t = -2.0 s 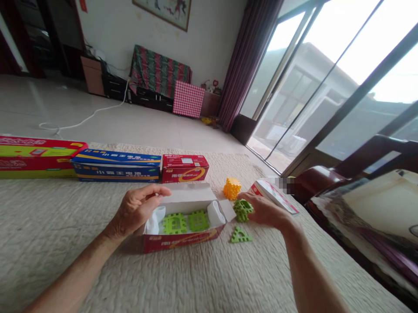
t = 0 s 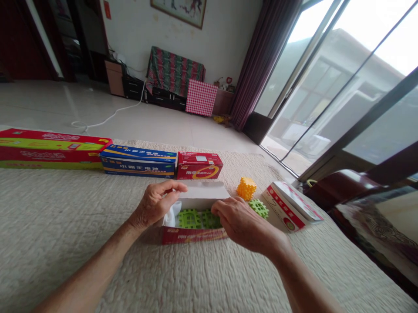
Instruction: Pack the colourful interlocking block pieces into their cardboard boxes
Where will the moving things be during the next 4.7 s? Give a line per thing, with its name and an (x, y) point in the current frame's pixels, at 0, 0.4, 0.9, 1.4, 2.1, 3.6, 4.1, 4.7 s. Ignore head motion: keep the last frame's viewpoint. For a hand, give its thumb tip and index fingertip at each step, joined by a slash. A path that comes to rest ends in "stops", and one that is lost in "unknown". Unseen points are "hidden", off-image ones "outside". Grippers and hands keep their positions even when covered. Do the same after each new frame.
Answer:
green square block piece: (259, 208) (259, 208) (259, 208) (260, 209) (205, 212) (191, 218) stops
right hand: (223, 214)/(222, 223) (221, 217)/(219, 225) (274, 214)/(253, 200) (269, 211)/(254, 200) (208, 224)/(198, 206) (223, 201)/(219, 209) (268, 218)/(249, 202) (262, 220)/(248, 205)

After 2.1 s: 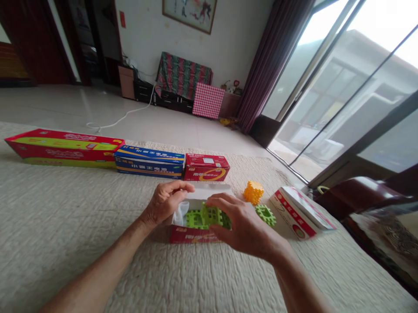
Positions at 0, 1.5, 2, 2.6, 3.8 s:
green square block piece: (212, 214) (198, 218) stops
green square block piece: (265, 215) (265, 215) (266, 215) (266, 216) (232, 212)
right hand: (215, 226)/(205, 207) (230, 203)/(226, 211) (275, 223)/(256, 206) (269, 225)/(255, 209) (237, 222)/(223, 204)

